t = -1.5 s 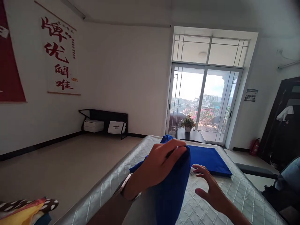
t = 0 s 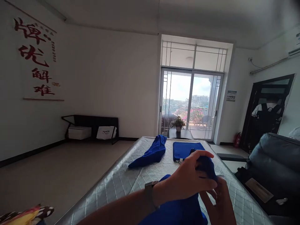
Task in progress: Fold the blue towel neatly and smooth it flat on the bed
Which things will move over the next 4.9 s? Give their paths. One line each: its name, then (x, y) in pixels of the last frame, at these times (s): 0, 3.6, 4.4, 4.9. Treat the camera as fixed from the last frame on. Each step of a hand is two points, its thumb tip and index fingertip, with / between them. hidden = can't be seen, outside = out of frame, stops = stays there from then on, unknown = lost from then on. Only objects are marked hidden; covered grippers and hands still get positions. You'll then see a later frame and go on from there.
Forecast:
blue towel: (183, 203) hidden hidden (166, 200)

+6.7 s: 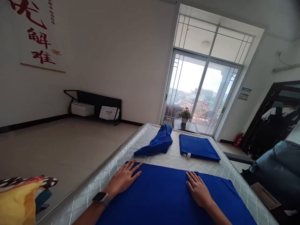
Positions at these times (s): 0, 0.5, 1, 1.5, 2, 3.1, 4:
left hand: (141, 173)/(141, 163) (138, 172)/(137, 163) (136, 172)/(135, 162) (137, 168)/(136, 162) (138, 171)/(140, 164) (138, 171)/(138, 163) (137, 170)/(135, 161)
right hand: (187, 182)/(186, 173) (223, 188)/(222, 179) (223, 187)/(222, 178) (179, 179)/(178, 171) (159, 179)/(159, 170) (219, 184)/(218, 178) (160, 181)/(163, 169)

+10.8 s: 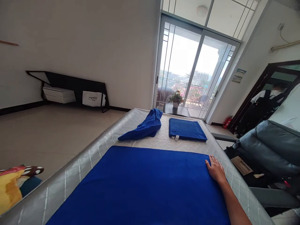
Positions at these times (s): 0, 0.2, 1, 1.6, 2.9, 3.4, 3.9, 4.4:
right hand: (207, 162)/(210, 156) (207, 162)/(210, 157) (151, 161)/(155, 151) (186, 162)/(188, 154) (122, 194)/(134, 172) (217, 191)/(218, 179) (183, 177)/(185, 166) (151, 164)/(155, 153)

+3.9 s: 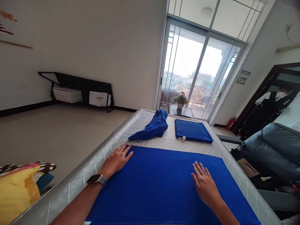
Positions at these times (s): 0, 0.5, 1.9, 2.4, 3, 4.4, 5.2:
right hand: (193, 176)/(193, 166) (162, 163)/(164, 153) (160, 163)/(161, 153) (157, 160)/(160, 151) (215, 164)/(216, 157) (153, 162)/(155, 152) (215, 163)/(217, 157)

